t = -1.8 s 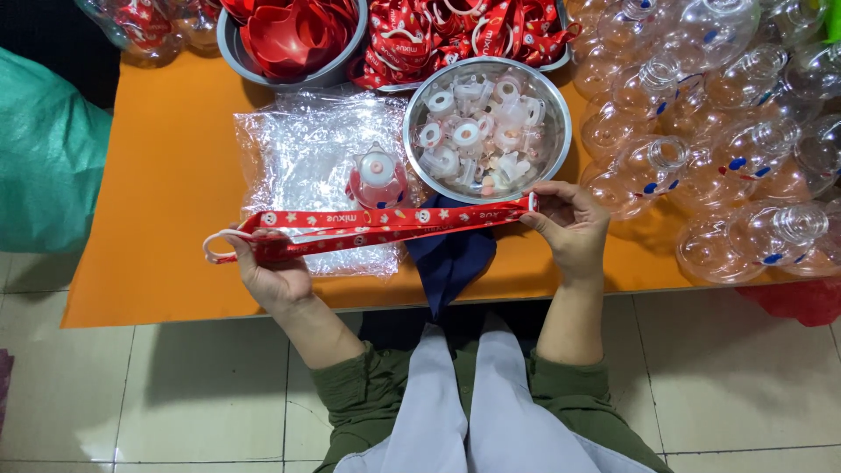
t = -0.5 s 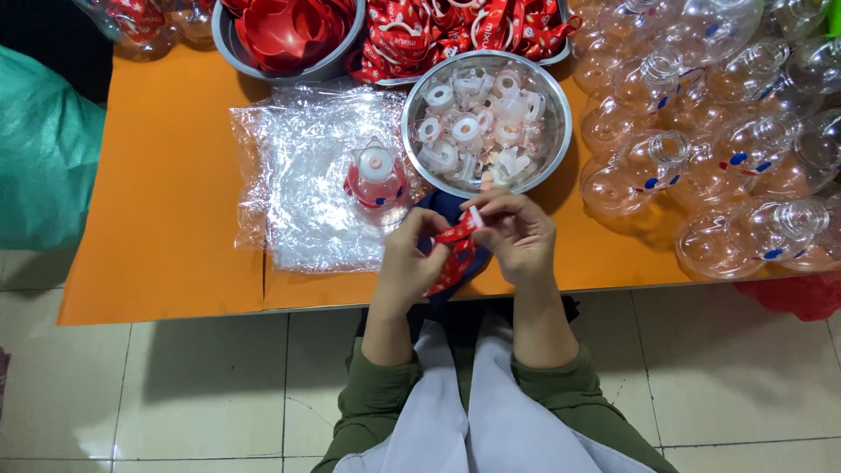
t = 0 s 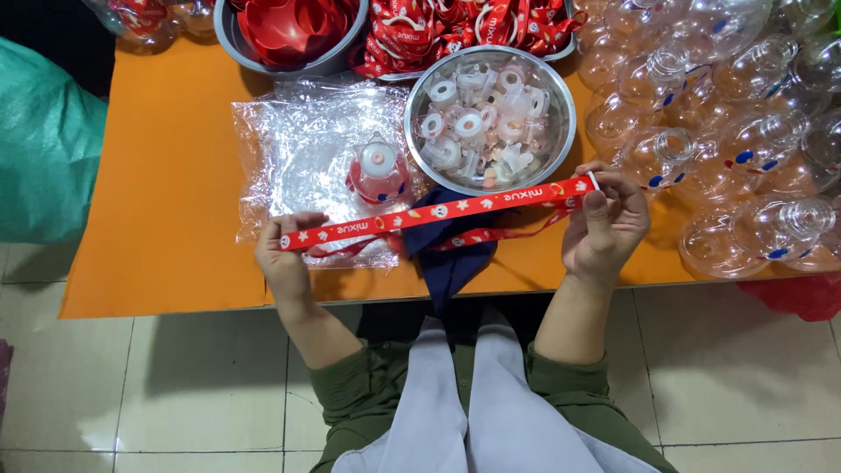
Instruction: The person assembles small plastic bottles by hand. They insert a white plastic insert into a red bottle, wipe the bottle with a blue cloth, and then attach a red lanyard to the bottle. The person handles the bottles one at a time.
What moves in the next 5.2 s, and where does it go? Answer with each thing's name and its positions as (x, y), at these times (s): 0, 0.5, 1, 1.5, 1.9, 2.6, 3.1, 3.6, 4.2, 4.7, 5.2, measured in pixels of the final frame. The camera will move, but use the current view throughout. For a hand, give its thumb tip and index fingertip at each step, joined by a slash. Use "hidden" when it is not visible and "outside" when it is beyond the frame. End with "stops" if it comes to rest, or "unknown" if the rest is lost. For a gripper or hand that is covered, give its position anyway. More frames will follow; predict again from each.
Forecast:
red lanyard with white ring: (440, 217) (449, 219) (431, 210) (396, 215) (378, 231) (381, 233) (385, 232) (375, 243) (434, 241) (401, 232) (366, 248)
left hand: (285, 217)/(305, 222) (339, 256)/(327, 230) (281, 239)/(260, 213) (241, 236)/(226, 204) (216, 246)/(230, 228) (218, 238)/(236, 237) (198, 251)/(238, 237) (195, 256)/(228, 242) (279, 250)/(291, 273) (211, 248)/(246, 245) (187, 262)/(213, 252)
right hand: (596, 192)/(601, 180) (611, 177)/(610, 170) (600, 178)/(601, 171) (566, 183)/(569, 175) (535, 208)/(538, 197) (524, 219)/(538, 195) (542, 211)/(553, 192) (516, 245)/(521, 218) (581, 191)/(594, 173) (544, 218)/(565, 189) (513, 251)/(511, 236)

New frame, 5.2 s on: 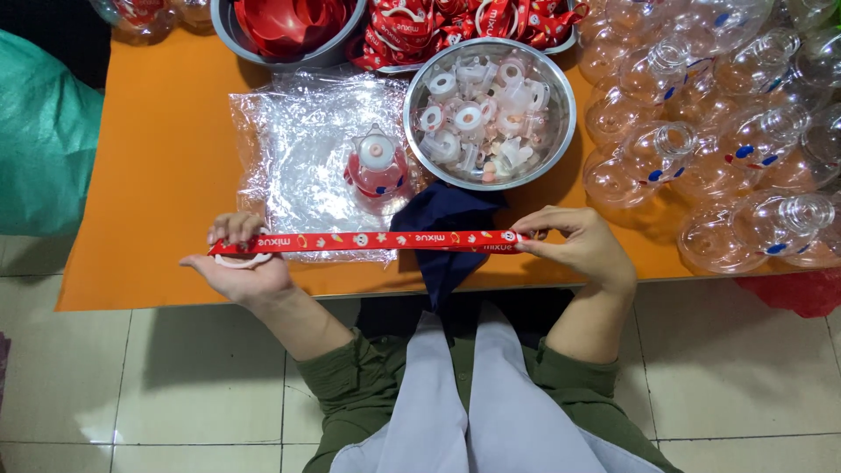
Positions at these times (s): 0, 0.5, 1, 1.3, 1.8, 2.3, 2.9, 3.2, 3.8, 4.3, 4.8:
red lanyard with white ring: (368, 242) (442, 235) (484, 218) (491, 209) (470, 200) (467, 209) (462, 228) (466, 226) (469, 223) (472, 223) (456, 237)
left hand: (187, 256)/(214, 245) (360, 232)/(397, 192) (488, 248)/(491, 215) (481, 237)/(480, 238) (463, 233)/(486, 231) (471, 247)/(502, 224) (463, 233)/(491, 220) (469, 233)/(496, 228) (467, 227)/(475, 206) (472, 231)/(480, 218) (446, 207)/(449, 185)
right hand: (517, 246)/(514, 230) (440, 250)/(442, 219) (483, 231)/(487, 223) (499, 215)/(506, 205) (497, 146)/(500, 148) (491, 143)/(499, 141) (475, 188)/(489, 168) (485, 170)/(487, 167) (485, 185)/(491, 188) (489, 188)/(494, 167) (456, 227)/(461, 212)

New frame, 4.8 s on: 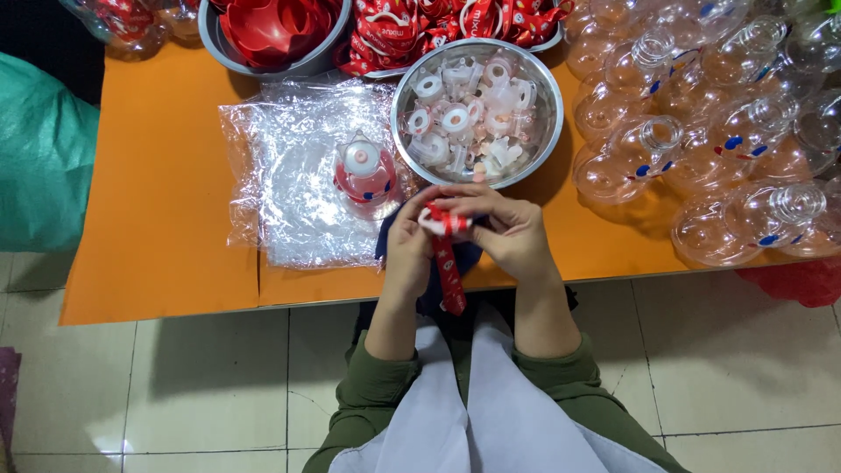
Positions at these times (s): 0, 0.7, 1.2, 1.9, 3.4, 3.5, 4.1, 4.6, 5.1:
red lanyard with white ring: (445, 239) (425, 239) (396, 247) (462, 245) (464, 222) (473, 209) (472, 204) (436, 224) (428, 218)
dark blue cloth: (434, 252) (434, 252) (434, 252) (434, 252) (434, 252) (436, 244) (518, 214) (528, 226) (528, 226)
left hand: (435, 209)/(438, 187) (414, 220)/(395, 181) (343, 222)/(314, 193) (453, 241)/(454, 204) (446, 227)/(448, 220) (444, 228)/(425, 211) (516, 251)/(510, 216) (433, 243)/(423, 234) (442, 238)/(418, 215)
right hand: (444, 230)/(447, 215) (448, 238)/(457, 170) (452, 280)/(434, 260) (472, 253)/(469, 235) (469, 219)/(476, 197) (482, 203)/(491, 182) (486, 199)/(498, 180) (438, 220)/(448, 205) (439, 206)/(444, 194)

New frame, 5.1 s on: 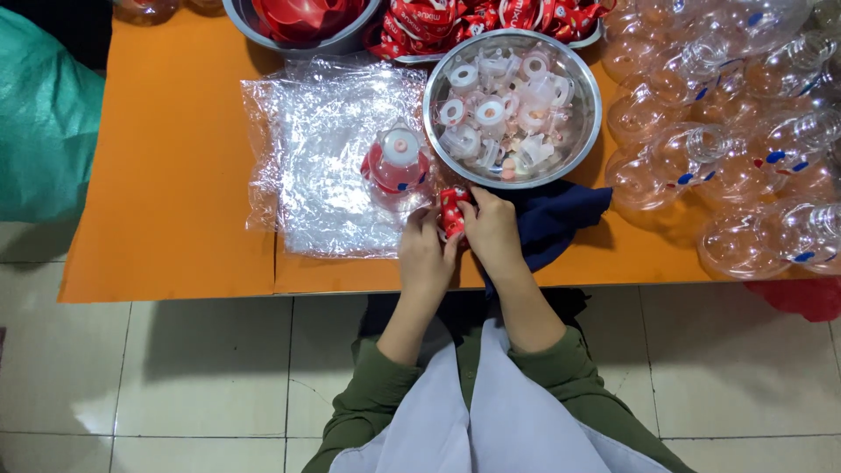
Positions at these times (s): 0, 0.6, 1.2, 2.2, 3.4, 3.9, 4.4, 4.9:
clear plastic bag: hidden hidden (341, 165) (303, 166) (358, 226) (324, 209) (301, 256) (285, 243)
left hand: (460, 234)/(438, 209) (388, 223)/(397, 233) (355, 209)/(330, 196) (290, 228)/(287, 218) (327, 240)/(326, 225) (407, 290)/(392, 281) (379, 268)/(355, 235) (318, 283)/(321, 275)
right hand: (459, 201)/(465, 189) (432, 194)/(450, 158) (379, 198)/(415, 138) (395, 214)/(430, 142) (463, 222)/(464, 216) (437, 230)/(430, 225) (368, 286)/(359, 263) (425, 211)/(421, 123)

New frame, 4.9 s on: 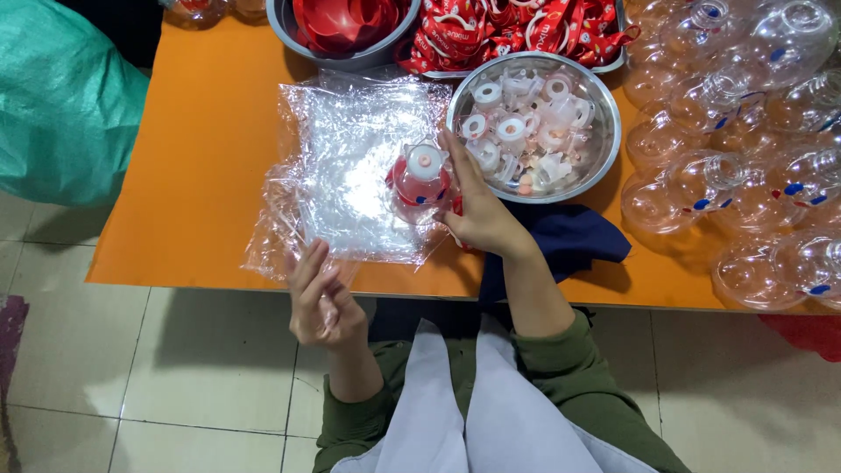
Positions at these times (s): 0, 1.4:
clear and red bottle with white insert: (420, 177) (517, 179)
clear plastic bag: (309, 234) (368, 203)
left hand: (337, 275)/(340, 268) (415, 220)/(412, 221)
right hand: (443, 215)/(447, 130) (568, 188)/(547, 162)

